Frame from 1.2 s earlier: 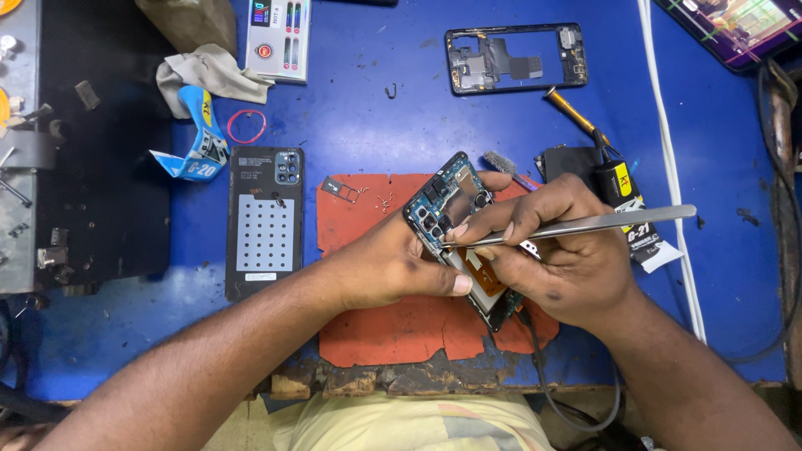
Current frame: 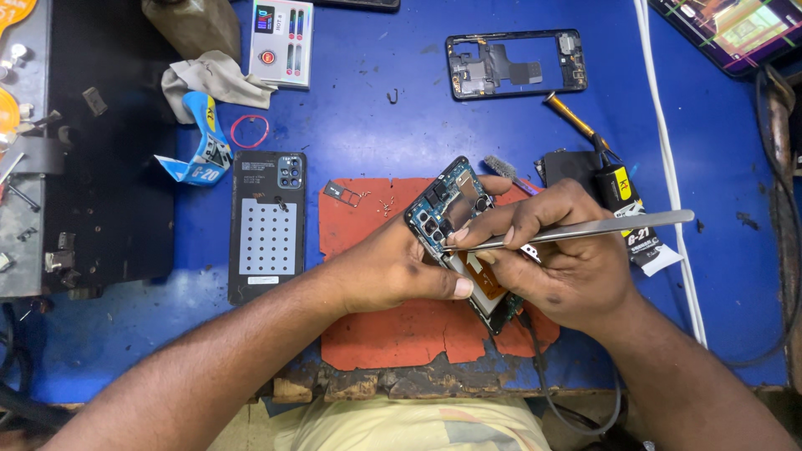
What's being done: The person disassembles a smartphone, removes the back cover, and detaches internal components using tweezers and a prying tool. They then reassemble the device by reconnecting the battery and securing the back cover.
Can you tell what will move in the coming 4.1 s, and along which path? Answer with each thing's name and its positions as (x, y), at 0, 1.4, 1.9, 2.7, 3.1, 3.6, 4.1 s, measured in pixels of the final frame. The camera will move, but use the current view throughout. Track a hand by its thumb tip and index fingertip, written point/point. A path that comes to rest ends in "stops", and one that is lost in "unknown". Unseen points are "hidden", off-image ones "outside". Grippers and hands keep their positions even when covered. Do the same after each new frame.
opened smartphone with black screen: (467, 243) (467, 242) (466, 243) (428, 174) (454, 128) (430, 132) (391, 100)
long metal tweezers: (570, 232) (569, 231) (568, 231) (511, 236) (571, 182) (541, 182) (530, 196)
dark charging cable: (541, 373) (541, 373) (541, 373) (527, 332) (530, 336) (503, 337) (505, 309)
left hand: (464, 288)/(495, 176) (466, 291)/(497, 175) (468, 291)/(498, 177) (434, 186)/(419, 126) (431, 175)/(429, 135) (449, 195)/(457, 175) (419, 157)/(425, 137)
right hand: (500, 253)/(522, 231) (501, 253)/(522, 228) (500, 253)/(521, 228) (482, 231)/(486, 187) (516, 193)/(510, 178) (491, 199)/(476, 183) (486, 207)/(474, 200)

